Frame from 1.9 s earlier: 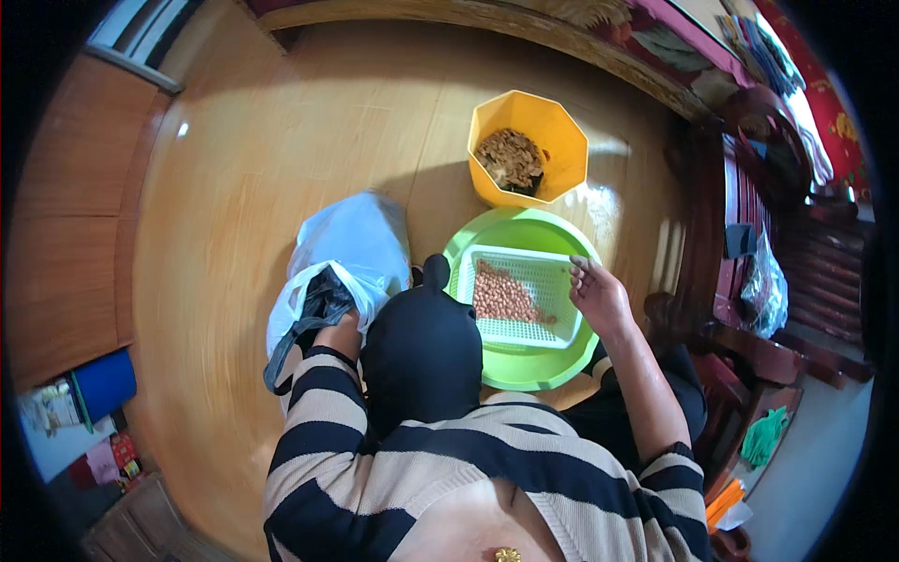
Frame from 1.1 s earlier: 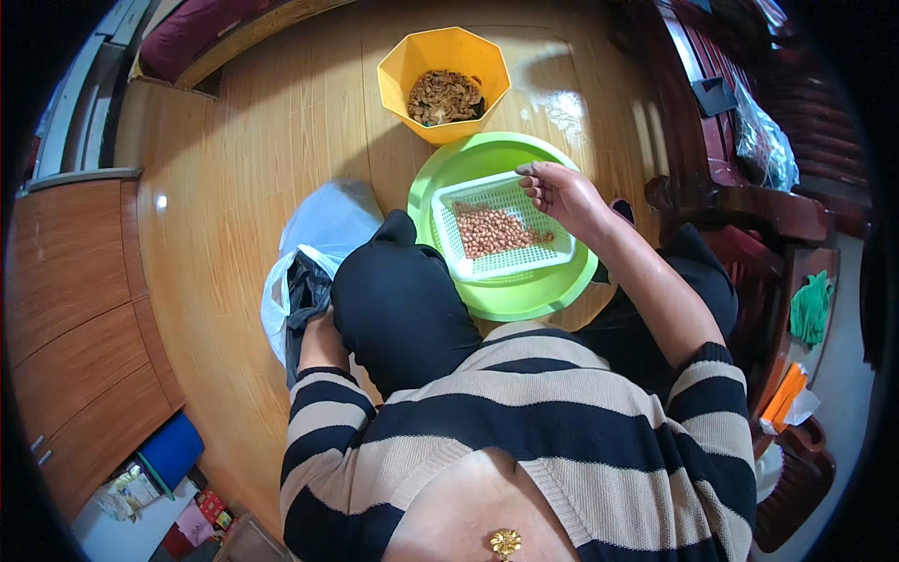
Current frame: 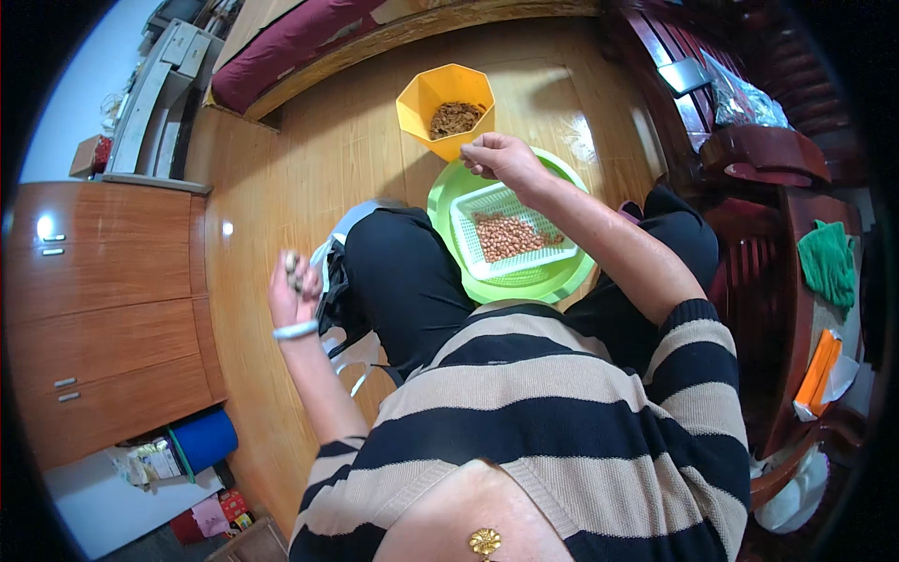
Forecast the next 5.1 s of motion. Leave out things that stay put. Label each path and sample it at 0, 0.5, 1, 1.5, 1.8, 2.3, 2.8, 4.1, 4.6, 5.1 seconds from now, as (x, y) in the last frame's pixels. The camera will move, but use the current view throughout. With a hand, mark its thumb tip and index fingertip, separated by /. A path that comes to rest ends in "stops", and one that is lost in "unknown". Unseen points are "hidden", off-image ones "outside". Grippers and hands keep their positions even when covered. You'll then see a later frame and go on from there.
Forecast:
handful of unshelled peanuts: (294, 273) (463, 164) (473, 167) (484, 173) (488, 172) (494, 191) (502, 194) (480, 165) (491, 180) (489, 171)
peanut pod: hidden (470, 145) (484, 139) (492, 141) (492, 143) (493, 163) (510, 173) hidden hidden hidden
left hand: (288, 250)/(296, 265) (464, 130)/(471, 144) (473, 138)/(481, 148) (480, 142)/(491, 153) (481, 140)/(496, 152) (492, 151)/(501, 176) (500, 170)/(510, 184) (462, 138)/(481, 152) (467, 134)/(502, 153) (481, 137)/(493, 155)
right hand: (466, 148)/(466, 157) (480, 148)/(482, 134) (488, 133)/(483, 132) (493, 135)/(491, 139) (492, 140)/(493, 142) (495, 163)/(504, 169) (513, 165)/(510, 177) (451, 99)/(462, 93) (480, 164)/(487, 156) (493, 138)/(494, 148)

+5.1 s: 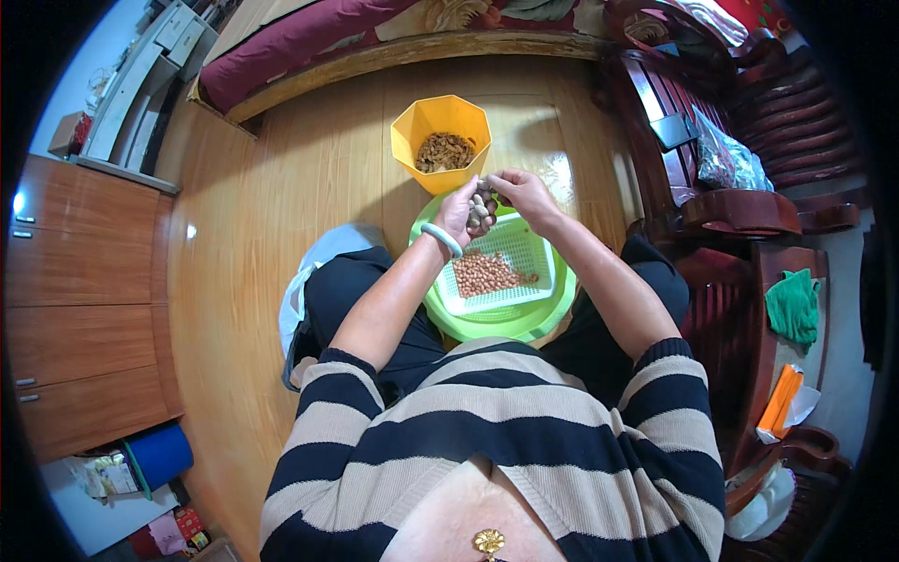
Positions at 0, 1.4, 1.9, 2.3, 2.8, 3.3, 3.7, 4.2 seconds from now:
handful of unshelled peanuts: (479, 211) (482, 223) (480, 219) (472, 236) (473, 214) (470, 207) (475, 210) (484, 214)
peanut pod: (483, 184) (487, 189) (498, 203) (498, 214) hidden hidden hidden hidden
left hand: (475, 174)/(486, 194) (486, 179)/(492, 208) (486, 187)/(490, 210) (484, 197)/(479, 219) (467, 178)/(472, 203) (459, 170)/(474, 187) (471, 177)/(483, 196) (481, 178)/(492, 196)
right hand: (488, 178)/(486, 188) (488, 194)/(496, 194) (503, 191)/(496, 196) (496, 216)/(505, 213) (470, 174)/(475, 176) (469, 202)/(473, 190) (487, 190)/(487, 189) (488, 190)/(491, 187)

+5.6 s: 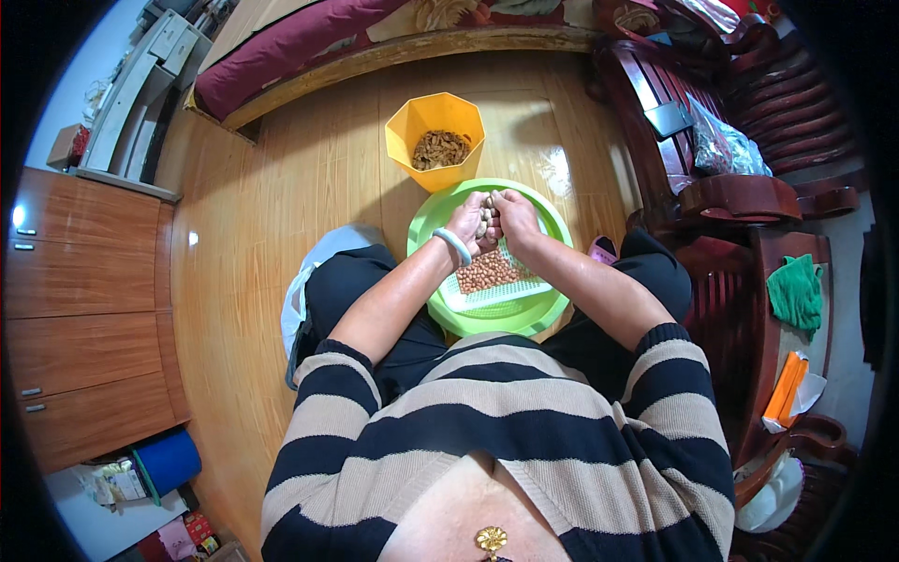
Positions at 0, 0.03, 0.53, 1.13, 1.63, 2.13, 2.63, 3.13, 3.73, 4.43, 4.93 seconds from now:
handful of unshelled peanuts: (485, 221) (484, 221) (483, 219) (454, 188) (468, 192) (468, 203) (470, 223) (459, 196) (447, 168) (478, 190) (477, 186)
peanut pod: (493, 197) (492, 197) (489, 194) (477, 180) (466, 167) (476, 176) (489, 182) hidden hidden hidden hidden
left hand: (489, 192)/(491, 206) (489, 193)/(491, 207) (485, 193)/(488, 207) (445, 155)/(448, 178) (462, 152)/(467, 177) (472, 163)/(467, 192) (487, 186)/(475, 213) (497, 233)/(476, 236) (425, 130)/(431, 155) (466, 154)/(481, 172) (476, 156)/(484, 170)
right hand: (493, 191)/(491, 202) (492, 191)/(491, 202) (490, 187)/(489, 200) (442, 126)/(456, 128) (470, 167)/(472, 168) (481, 168)/(479, 173) (487, 177)/(490, 187) (494, 181)/(501, 186) (461, 125)/(465, 127) (483, 167)/(484, 169) (487, 157)/(484, 162)

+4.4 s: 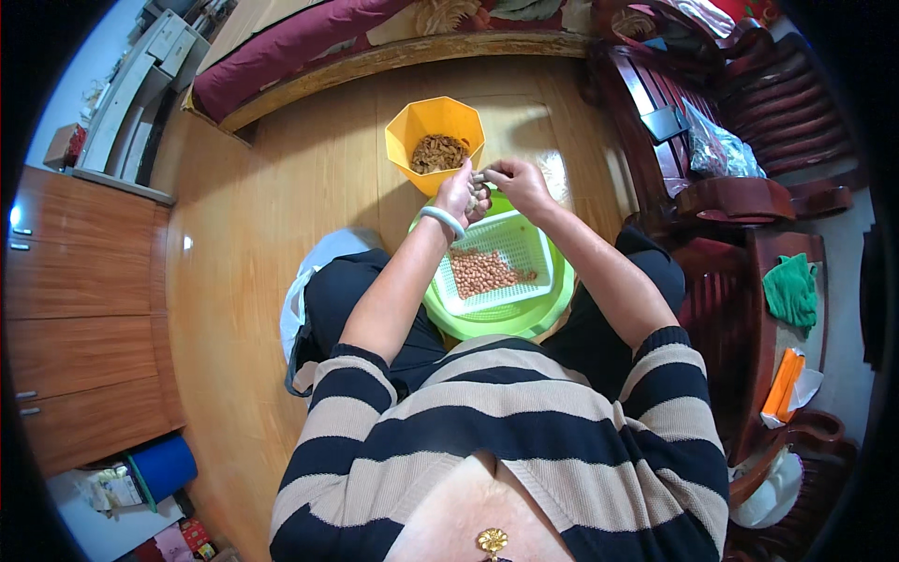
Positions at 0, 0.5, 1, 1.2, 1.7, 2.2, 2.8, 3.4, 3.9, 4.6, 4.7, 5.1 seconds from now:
handful of unshelled peanuts: (476, 195) (476, 191) (473, 192) (476, 195) (475, 207) (471, 217) (460, 202) (450, 189) (469, 197) (468, 196) (469, 199) (478, 206)
peanut pod: (480, 177) (485, 165) (480, 158) (483, 159) (485, 174) (498, 187) (505, 190) hidden hidden hidden hidden hidden
peanut pod: hidden hidden hidden hidden hidden hidden hidden (452, 171) (486, 170) (485, 163) (488, 164) (481, 178)
left hand: (465, 160)/(479, 177) (475, 161)/(483, 175) (473, 155)/(485, 166) (474, 159)/(484, 172) (481, 166)/(484, 193) (489, 184)/(486, 194) (485, 222)/(477, 228) (451, 159)/(461, 160) (477, 167)/(484, 175) (479, 165)/(481, 175) (482, 165)/(483, 176) (481, 165)/(487, 190)
right hand: (482, 173)/(482, 174) (486, 163)/(483, 167) (484, 162)/(479, 158) (485, 161)/(484, 158) (488, 177)/(494, 179) (500, 179)/(495, 182) (496, 194)/(505, 198) (458, 169)/(461, 163) (489, 172)/(486, 168) (491, 167)/(486, 163) (490, 168)/(488, 165) (482, 183)/(488, 185)

